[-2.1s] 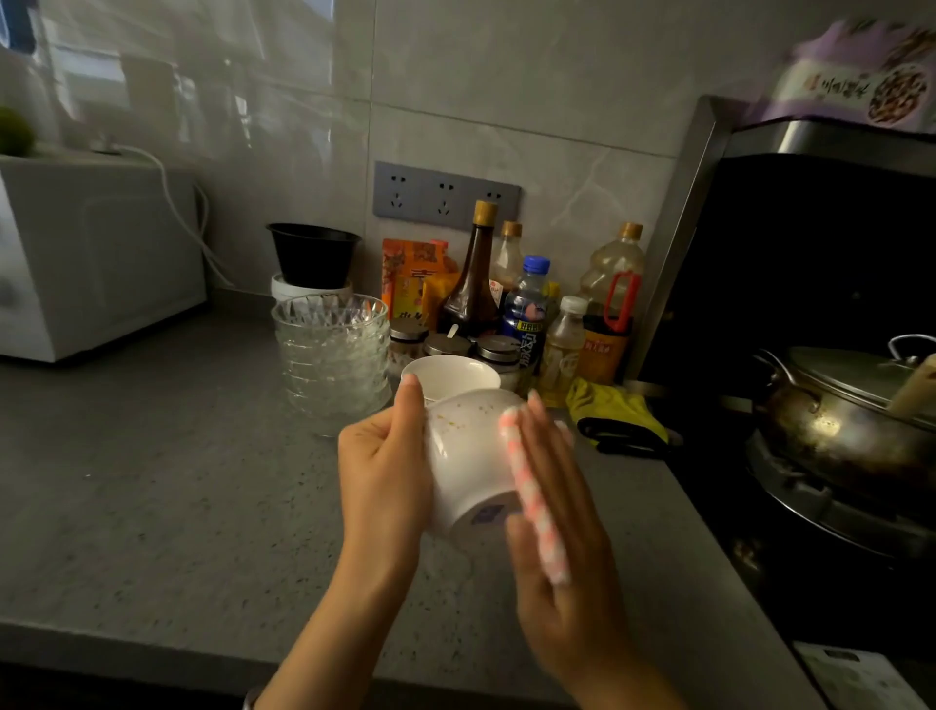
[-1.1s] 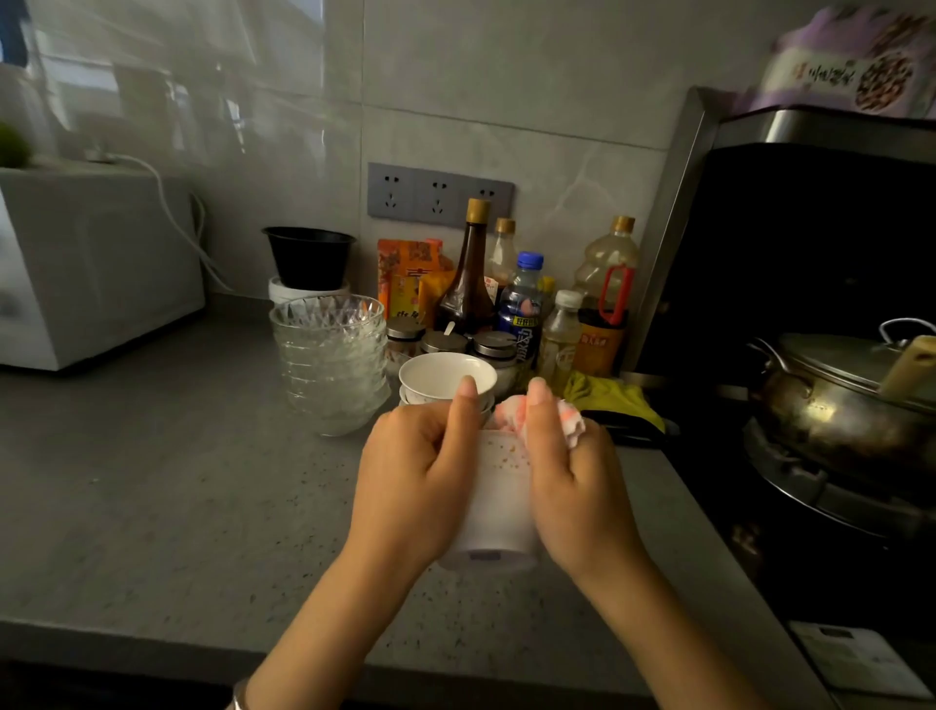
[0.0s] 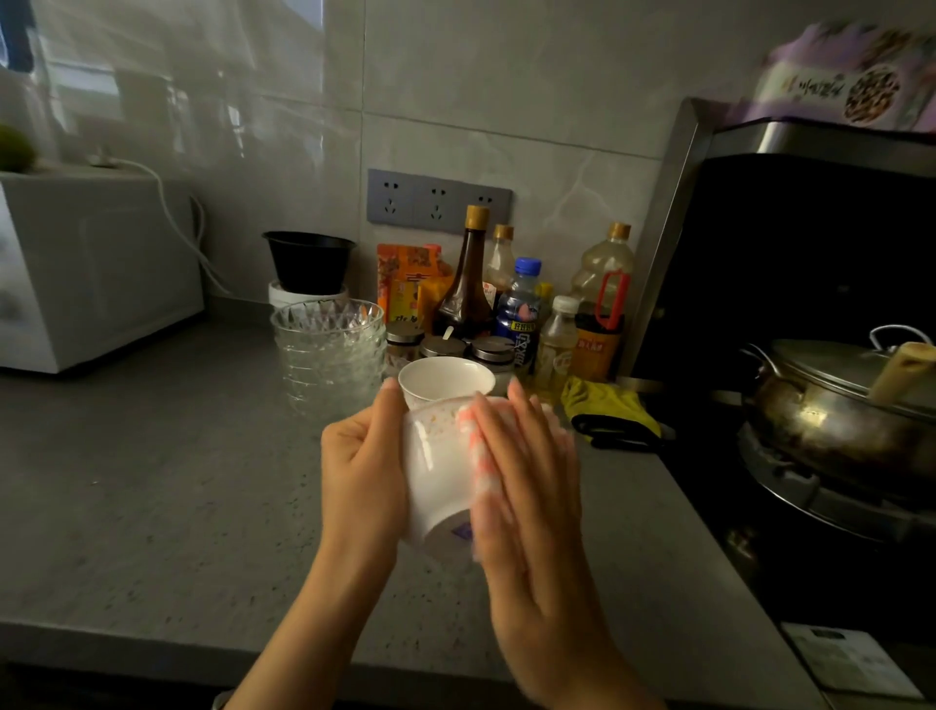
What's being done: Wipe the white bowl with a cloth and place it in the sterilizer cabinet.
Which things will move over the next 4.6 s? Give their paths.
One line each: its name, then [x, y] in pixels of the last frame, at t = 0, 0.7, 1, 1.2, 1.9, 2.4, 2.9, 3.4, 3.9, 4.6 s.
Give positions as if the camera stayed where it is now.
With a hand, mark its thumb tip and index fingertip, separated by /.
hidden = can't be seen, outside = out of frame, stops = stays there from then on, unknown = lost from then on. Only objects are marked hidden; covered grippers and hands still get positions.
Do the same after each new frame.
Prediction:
white ceramic bowl: [443, 471] [471, 508] [487, 507] [449, 476] [486, 510] [448, 474] [481, 493] [442, 483] [480, 504] [449, 510]
pink and white striped cloth: [486, 461] [524, 468] [513, 466] [489, 484] [524, 481] [479, 465] [544, 466] [479, 478] [549, 483] [468, 456]
left hand: [395, 379]/[415, 455] [421, 406]/[455, 482] [494, 398]/[470, 469] [427, 379]/[443, 451] [462, 389]/[469, 470] [424, 373]/[446, 448] [429, 395]/[463, 463] [417, 382]/[440, 460] [428, 394]/[462, 470] [422, 368]/[453, 453]
right hand: [482, 482]/[467, 393] [518, 409]/[528, 487] [492, 395]/[496, 463] [496, 481]/[482, 397] [510, 414]/[525, 489] [487, 496]/[472, 408] [546, 406]/[529, 488] [492, 491]/[473, 410] [560, 432]/[504, 474] [476, 464]/[461, 387]

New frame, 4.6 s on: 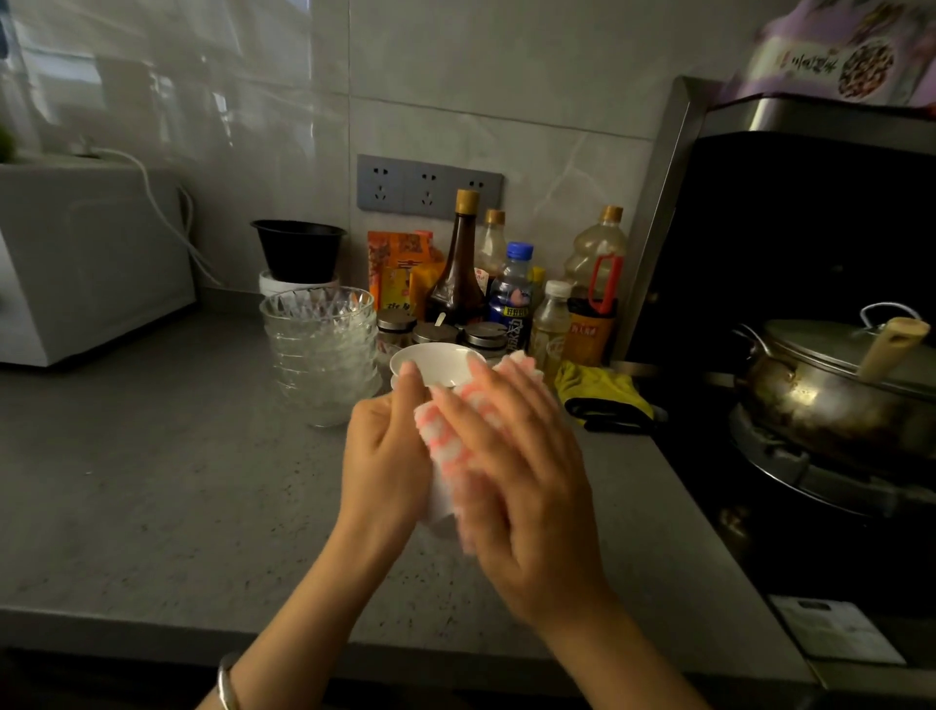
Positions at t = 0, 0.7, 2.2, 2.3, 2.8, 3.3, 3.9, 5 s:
white ceramic bowl: [437, 490] [450, 488] [474, 492] [482, 445] [465, 445] [476, 435] [477, 433] [457, 474]
pink and white striped cloth: [453, 436] [483, 483] [491, 492] [490, 464] [471, 463] [472, 460] [456, 512] [465, 527]
left hand: [408, 351]/[440, 434] [434, 418]/[489, 478] [458, 423]/[477, 419] [481, 428]/[484, 403] [449, 433]/[466, 390] [458, 436]/[474, 398] [444, 425]/[457, 383] [435, 415]/[465, 419]
right hand: [461, 443]/[445, 368] [497, 461]/[505, 490] [533, 515]/[523, 520] [520, 509]/[507, 506] [495, 511]/[475, 510] [477, 497]/[472, 506] [439, 498]/[427, 485] [493, 605]/[444, 530]

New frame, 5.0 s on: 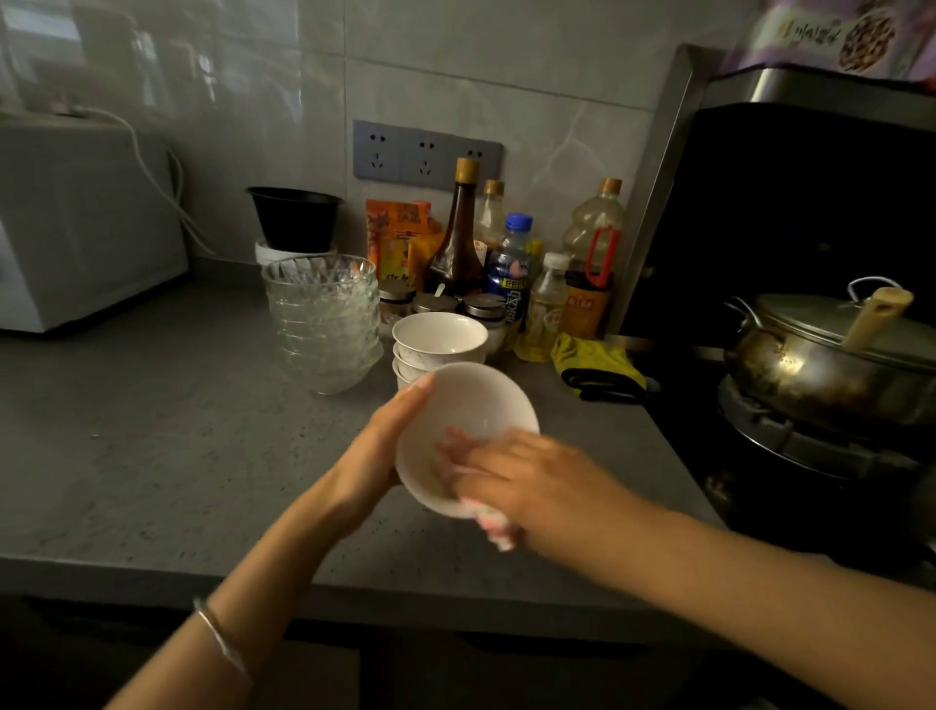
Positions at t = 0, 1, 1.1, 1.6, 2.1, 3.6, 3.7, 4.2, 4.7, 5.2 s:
white ceramic bowl: [465, 432] [485, 436] [489, 428] [474, 433] [479, 429] [458, 411] [449, 404] [465, 431] outside outside
pink and white striped cloth: [471, 483] [469, 491] [459, 462] [536, 446] [582, 330] [504, 416] [556, 424] [560, 504] stops
left hand: [444, 374]/[472, 381] [454, 375]/[485, 382] [455, 377]/[488, 392] [448, 335]/[494, 349] [453, 335]/[494, 383] [428, 348]/[464, 376] [400, 344]/[429, 364] [429, 361]/[452, 383] outside/[886, 621] outside
right hand: [498, 554]/[451, 486] [480, 563]/[450, 499] [473, 560]/[447, 459] [484, 493]/[481, 484] [600, 295]/[555, 281] [523, 433]/[496, 376] [562, 434]/[542, 380] [551, 488]/[549, 411] outside/[882, 608] outside

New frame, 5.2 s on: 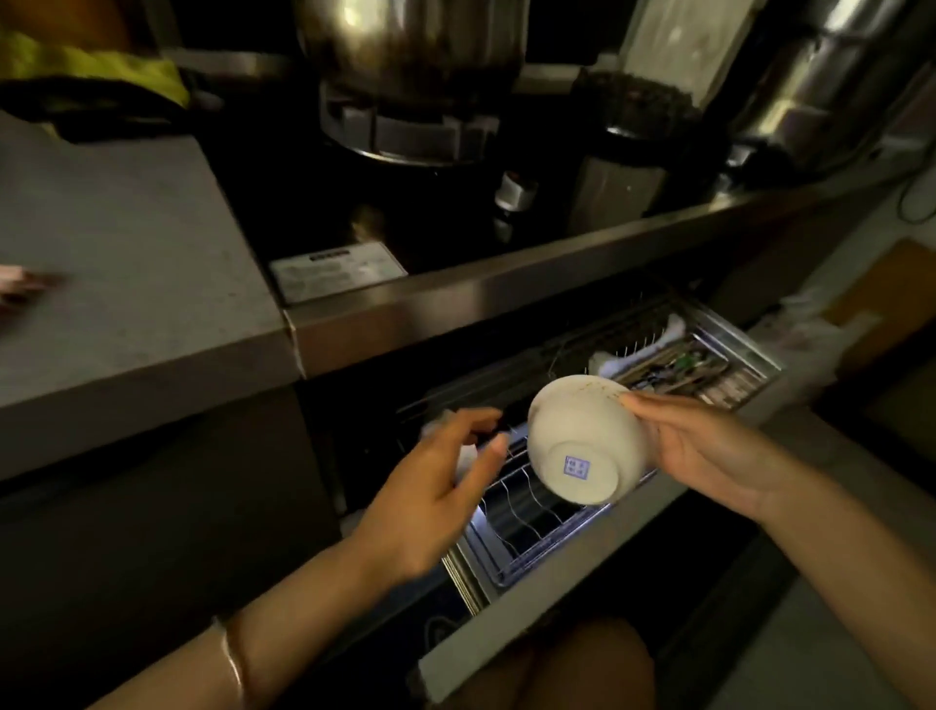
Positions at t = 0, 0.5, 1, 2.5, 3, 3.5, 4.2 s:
white ceramic bowl: [588, 439] [518, 424] [489, 430] [356, 487] hidden hidden hidden
pink and white striped cloth: [18, 288] [18, 288] [18, 288] [18, 288] [18, 288] outside outside
left hand: [507, 436]/[511, 406] [504, 461]/[455, 400] [489, 456]/[451, 416] [110, 253]/[151, 197] outside outside outside
right hand: [620, 399]/[591, 380] [524, 396]/[518, 399] [503, 405]/[496, 408] [226, 271]/[241, 136] outside outside outside

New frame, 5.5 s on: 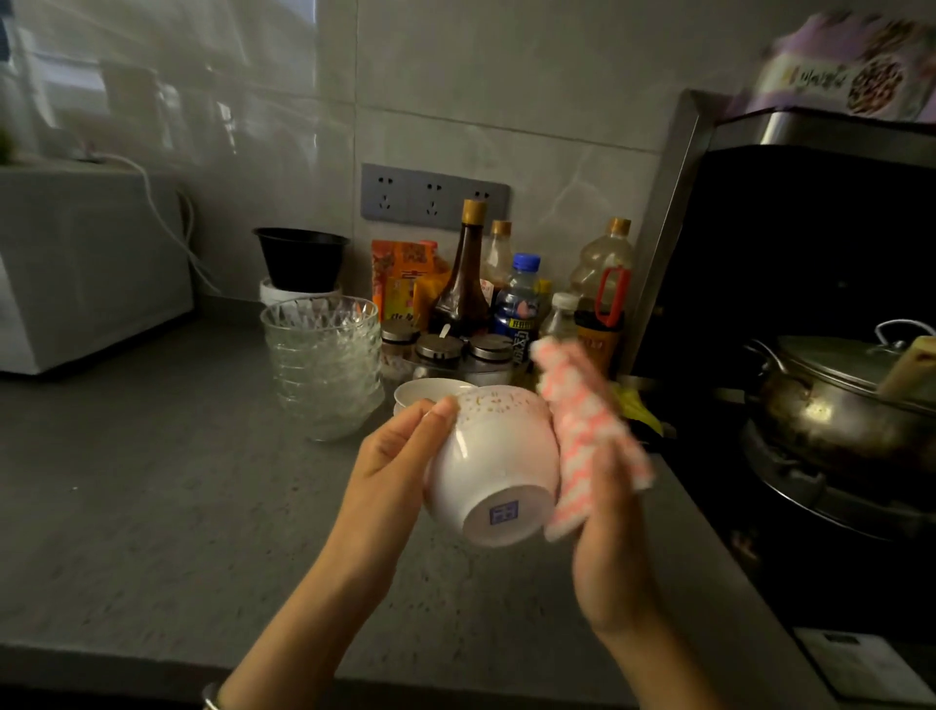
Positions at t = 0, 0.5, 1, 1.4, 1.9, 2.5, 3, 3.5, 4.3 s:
pink and white striped cloth: [585, 435] [469, 462] [507, 466] [522, 443] [464, 458] [514, 459] [549, 444] [456, 444] [566, 446]
white ceramic bowl: [493, 466] [445, 469] [474, 480] [478, 476] [439, 501] [481, 476] [497, 476] [497, 482] [497, 490]
left hand: [452, 403]/[479, 433] [428, 391]/[465, 462] [436, 385]/[450, 478] [449, 360]/[459, 442] [434, 363]/[441, 445] [461, 372]/[441, 463] [471, 343]/[463, 444] [429, 338]/[448, 439] [427, 375]/[446, 471]
right hand: [594, 415]/[550, 337] [492, 424]/[470, 367] [520, 411]/[480, 408] [513, 381]/[514, 456] [459, 479]/[463, 389] [522, 398]/[476, 364] [553, 370]/[536, 470] [468, 456]/[468, 366] [566, 374]/[508, 432]

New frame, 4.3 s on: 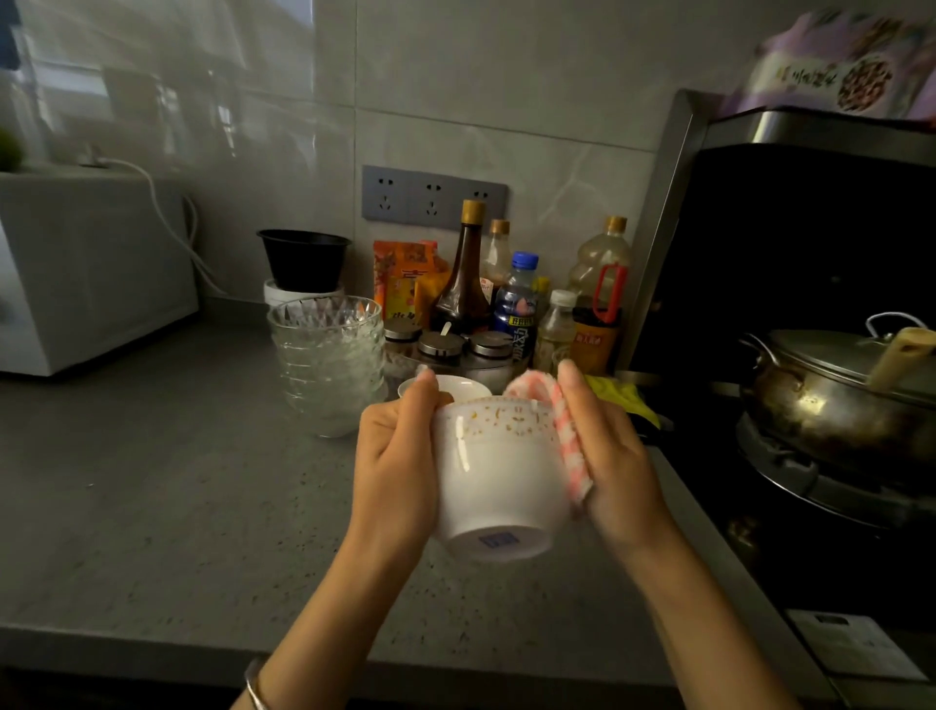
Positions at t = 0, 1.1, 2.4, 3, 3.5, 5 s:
pink and white striped cloth: [563, 432] [561, 440] [583, 474] [523, 467] [556, 445] [531, 415]
white ceramic bowl: [499, 477] [505, 468] [502, 496] [469, 450] [490, 480] [510, 497]
left hand: [431, 370]/[450, 460] [446, 360]/[453, 459] [449, 377]/[447, 469] [415, 345]/[436, 444] [447, 371]/[450, 462] [485, 365]/[461, 461]
right hand: [563, 366]/[509, 421] [570, 391]/[516, 364] [593, 427]/[508, 422] [530, 475]/[534, 380] [561, 403]/[503, 409] [552, 398]/[501, 387]

